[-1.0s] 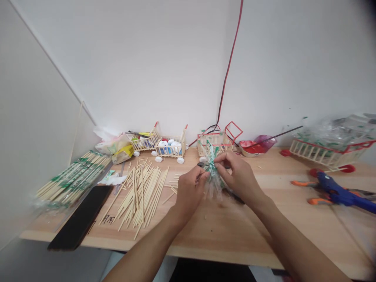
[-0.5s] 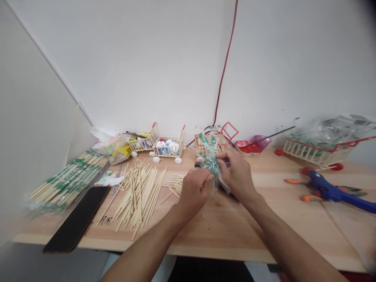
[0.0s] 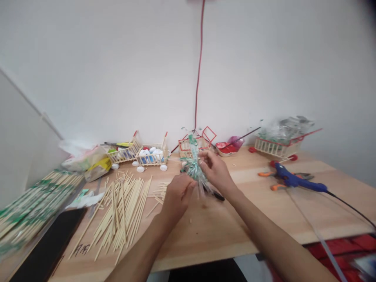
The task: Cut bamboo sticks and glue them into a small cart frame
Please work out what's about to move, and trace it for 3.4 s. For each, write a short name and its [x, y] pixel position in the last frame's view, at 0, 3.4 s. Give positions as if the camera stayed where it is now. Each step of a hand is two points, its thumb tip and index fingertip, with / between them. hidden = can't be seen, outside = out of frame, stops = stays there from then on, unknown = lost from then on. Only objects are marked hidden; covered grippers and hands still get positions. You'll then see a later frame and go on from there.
bundle of green and clear plastic wrappers: [194, 165] [274, 135]

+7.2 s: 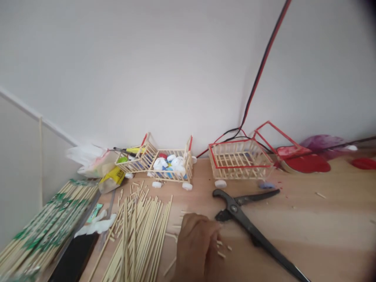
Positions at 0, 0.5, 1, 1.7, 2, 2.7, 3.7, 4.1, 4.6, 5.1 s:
bamboo stick: hidden hidden hidden hidden hidden [145, 231] [242, 251] [241, 257] [232, 234] [262, 208]
left hand: [212, 237]/[224, 233] [211, 237]/[220, 231] [138, 255]/[143, 234] [120, 264]/[126, 250] [109, 263]/[118, 239] [135, 253]/[144, 246] [148, 272]/[152, 247] [155, 275]/[161, 253] [197, 269]/[199, 249] [232, 214]/[233, 209]

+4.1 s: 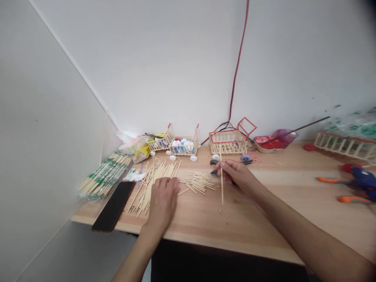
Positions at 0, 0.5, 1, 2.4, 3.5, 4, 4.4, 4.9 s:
black cutting pliers: [227, 172] [227, 172] [227, 172] [227, 172] [227, 172] [229, 171] [223, 166] [212, 157]
bamboo stick: [222, 174] [218, 164] [234, 153] [228, 144] [225, 143] [200, 147] [192, 141] [193, 145]
left hand: [176, 188]/[179, 181] [199, 178]/[201, 172] [219, 157]/[220, 157] [214, 147]/[215, 148] [206, 151]/[208, 152] [195, 157]/[194, 158] stops
right hand: [219, 162]/[217, 168] [217, 163]/[217, 166] [229, 152]/[227, 155] [226, 154]/[223, 157] [229, 165]/[236, 172] [237, 177]/[238, 177] unknown

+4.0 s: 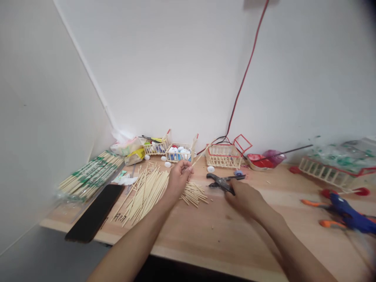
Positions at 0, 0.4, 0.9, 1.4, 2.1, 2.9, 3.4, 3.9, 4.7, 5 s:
black cutting pliers: [225, 185] [220, 180] [210, 171] [202, 188] [212, 191] [200, 186] [206, 186] [211, 187] stops
bamboo stick: [199, 157] [193, 151] [192, 155] [193, 157] [208, 156] [210, 160] [214, 163] [219, 164] stops
left hand: [193, 167]/[191, 168] [191, 165]/[189, 167] [193, 167]/[190, 169] [193, 170]/[191, 170] [200, 172]/[198, 173] [198, 175]/[196, 176] [198, 175]/[198, 177] [200, 175]/[200, 181] stops

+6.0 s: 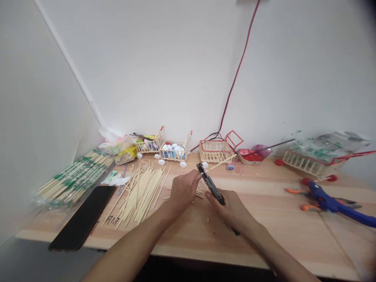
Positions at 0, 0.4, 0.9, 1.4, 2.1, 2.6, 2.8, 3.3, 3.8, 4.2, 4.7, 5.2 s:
black cutting pliers: [211, 186] [214, 190] [213, 189] [216, 186] [215, 184] [214, 200] [213, 200] [218, 204] [222, 205] [216, 203] [225, 208] [227, 202]
bamboo stick: [217, 165] [217, 169] [217, 167] [217, 167] [217, 165] [201, 182] [204, 180] [212, 174] [219, 175] [217, 171] [222, 173] [221, 173]
left hand: [199, 176]/[198, 183] [200, 179]/[199, 183] [200, 178]/[199, 183] [199, 172]/[200, 182] [199, 176]/[201, 185] [208, 181]/[216, 173] [207, 180]/[216, 179] [207, 182]/[209, 190] [209, 181]/[209, 192] [204, 179]/[207, 188] [203, 182]/[209, 181] [205, 180]/[209, 187]
right hand: [206, 192]/[216, 205] [209, 195]/[220, 209] [208, 194]/[219, 208] [210, 192]/[223, 205] [209, 191]/[221, 204] [211, 205]/[216, 232] [212, 205]/[214, 236] [217, 196]/[219, 227] [231, 194]/[213, 210] [225, 192]/[203, 201] [233, 195]/[212, 202] [234, 196]/[217, 193]

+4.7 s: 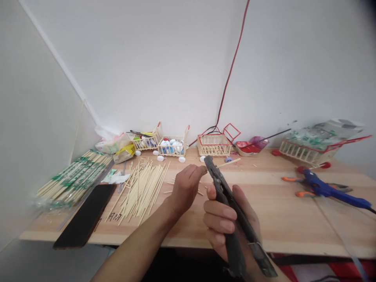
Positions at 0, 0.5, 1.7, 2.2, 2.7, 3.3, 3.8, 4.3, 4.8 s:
black cutting pliers: [224, 199] [227, 193] [222, 174] [221, 174] [217, 174] [212, 175] [216, 170] [225, 164] [226, 165]
bamboo stick: [220, 165] [220, 166] [208, 163] [206, 166] [204, 165] [198, 167] [170, 156] [182, 162] [163, 164]
left hand: [203, 175]/[208, 174] [204, 174]/[209, 180] [205, 169]/[212, 172] [206, 170]/[212, 175] [204, 170]/[209, 174] [197, 170]/[199, 176] [179, 156]/[179, 160] [185, 161]/[186, 162] [165, 166]/[163, 170]
right hand: [231, 186]/[212, 193] [233, 187]/[216, 185] [220, 181]/[227, 195] [217, 183]/[229, 194] [214, 181]/[228, 192] [207, 180]/[221, 191] [214, 171]/[219, 189] [223, 166]/[220, 180] [221, 170]/[221, 183]

